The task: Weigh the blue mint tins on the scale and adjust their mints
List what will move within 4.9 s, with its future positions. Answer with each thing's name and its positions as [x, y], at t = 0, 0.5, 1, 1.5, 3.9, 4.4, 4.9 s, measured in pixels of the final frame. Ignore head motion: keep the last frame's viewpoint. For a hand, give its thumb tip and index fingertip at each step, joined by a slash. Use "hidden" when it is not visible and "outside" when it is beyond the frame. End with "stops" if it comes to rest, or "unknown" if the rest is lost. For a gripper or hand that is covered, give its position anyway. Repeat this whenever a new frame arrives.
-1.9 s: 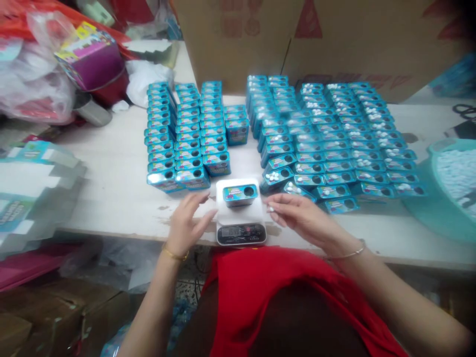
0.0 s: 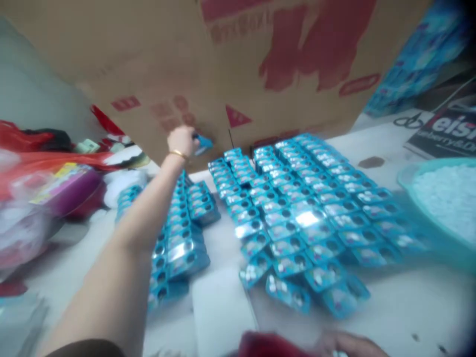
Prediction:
blue mint tin: [202, 143] [219, 314] [215, 322] stops
left hand: [197, 143]/[194, 141] [211, 316]/[210, 319] outside/[157, 346] outside outside/[166, 347] outside/[172, 350] outside

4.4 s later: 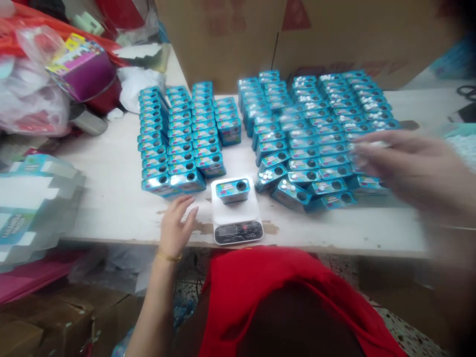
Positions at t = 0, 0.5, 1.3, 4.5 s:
right hand: [360, 143]/[352, 143] [239, 184]/[235, 187] [255, 184]/[248, 184] unknown

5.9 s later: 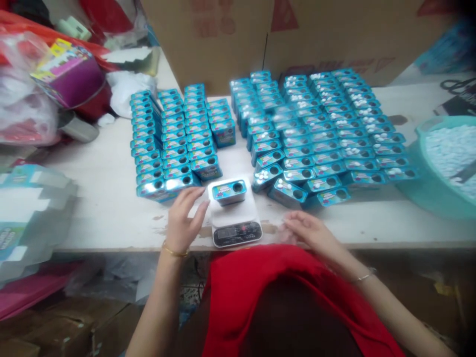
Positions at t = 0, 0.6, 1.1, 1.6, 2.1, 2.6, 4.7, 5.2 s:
blue mint tin: [229, 191] [228, 190] [217, 79] [216, 90] [216, 96] stops
blue mint tin: [267, 176] [267, 176] [267, 176] [267, 176] [268, 169] [226, 190] [245, 187] [245, 187]
left hand: [207, 203]/[207, 193] [224, 204]/[218, 181] [222, 85]/[216, 64] [229, 92]/[225, 89] [268, 177]/[266, 161] [228, 198]/[224, 170] [256, 201]/[264, 172] unknown
right hand: [283, 218]/[284, 221] [268, 179]/[262, 183] [365, 196]/[351, 192] [386, 192]/[378, 193] [370, 194]/[356, 197] [282, 225]/[273, 223] outside outside

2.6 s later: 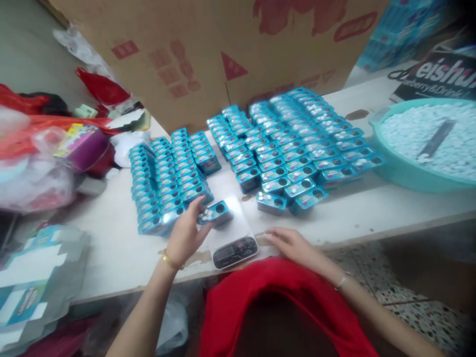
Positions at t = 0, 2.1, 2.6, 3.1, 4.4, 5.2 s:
blue mint tin: [213, 213] [229, 207] stops
left hand: [214, 221]/[206, 197] [236, 219]/[233, 193] unknown
right hand: [269, 236]/[263, 236] [447, 143]/[446, 150] [438, 142]/[444, 146] unknown

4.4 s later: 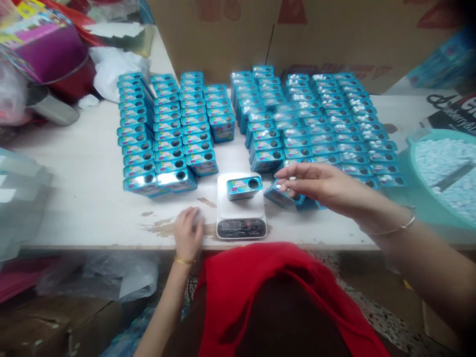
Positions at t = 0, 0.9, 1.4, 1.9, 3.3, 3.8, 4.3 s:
blue mint tin: [244, 187] [244, 187] [244, 187] [244, 187] [244, 187] [244, 187] [223, 129]
left hand: [202, 219]/[200, 209] [202, 219]/[201, 209] [203, 218]/[202, 210] [203, 218]/[202, 210] [204, 218]/[203, 212] [245, 207]/[235, 174] [227, 133]/[226, 124]

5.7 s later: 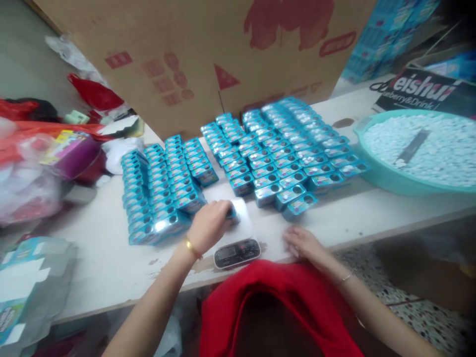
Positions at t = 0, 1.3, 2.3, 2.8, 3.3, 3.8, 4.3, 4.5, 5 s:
left hand: [234, 219]/[232, 212] [214, 236]/[210, 220] [225, 223]/[221, 205] unknown
right hand: [283, 232]/[287, 239] [221, 216]/[218, 212] [418, 151]/[423, 143] unknown

